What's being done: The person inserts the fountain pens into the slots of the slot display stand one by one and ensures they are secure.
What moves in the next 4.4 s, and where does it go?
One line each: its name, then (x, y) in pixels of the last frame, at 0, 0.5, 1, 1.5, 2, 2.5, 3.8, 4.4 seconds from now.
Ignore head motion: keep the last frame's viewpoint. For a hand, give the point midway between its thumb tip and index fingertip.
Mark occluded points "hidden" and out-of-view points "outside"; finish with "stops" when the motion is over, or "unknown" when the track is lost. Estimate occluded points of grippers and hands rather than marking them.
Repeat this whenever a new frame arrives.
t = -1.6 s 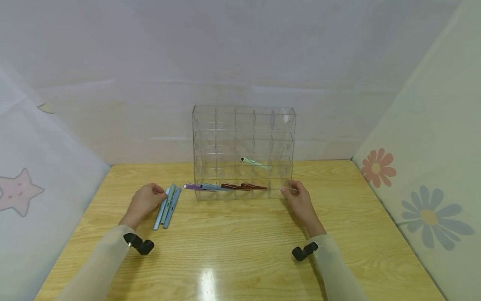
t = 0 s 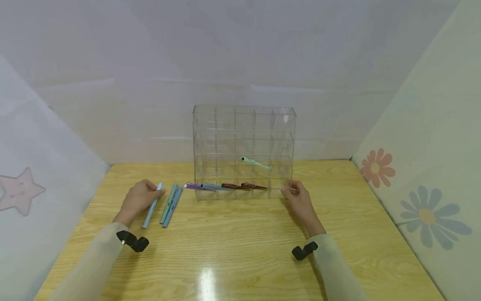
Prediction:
light blue fountain pen: (152, 207) (147, 205) (149, 203) (151, 192) (149, 176) (155, 166) (202, 158) (217, 159)
left hand: (154, 192) (151, 188) (152, 187) (148, 179) (141, 166) (141, 160) (189, 157) (205, 159)

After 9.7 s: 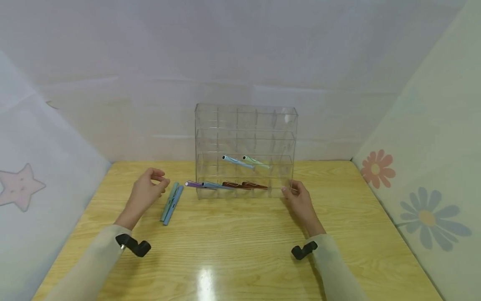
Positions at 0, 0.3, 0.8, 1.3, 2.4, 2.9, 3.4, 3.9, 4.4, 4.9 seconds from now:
teal green fountain pen: (169, 201) (169, 201) (169, 202) (169, 204) (164, 206) (156, 207) (153, 201) (155, 198) (155, 191) (153, 179)
left hand: (161, 176) (164, 183) (169, 188) (170, 192) (170, 192) (161, 189) (153, 185) (150, 184) (144, 178) (140, 169)

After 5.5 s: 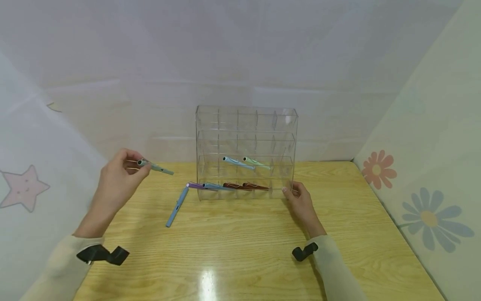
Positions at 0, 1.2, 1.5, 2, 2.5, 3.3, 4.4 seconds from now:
teal green fountain pen: (156, 167) (191, 161) (194, 160) (201, 160) (208, 160) (215, 161) (218, 162)
left hand: (141, 162) (174, 159) (179, 158) (187, 158) (193, 158) (200, 157) (205, 157)

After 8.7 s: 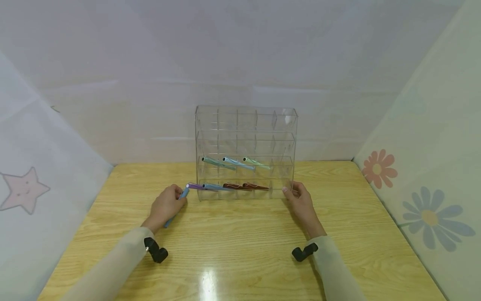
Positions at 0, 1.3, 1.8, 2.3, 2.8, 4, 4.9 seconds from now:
steel blue fountain pen: (177, 206) (164, 196) (161, 187) (161, 172) (162, 165) (184, 156) (196, 160)
left hand: (178, 196) (164, 182) (159, 175) (154, 166) (154, 158) (175, 154) (185, 158)

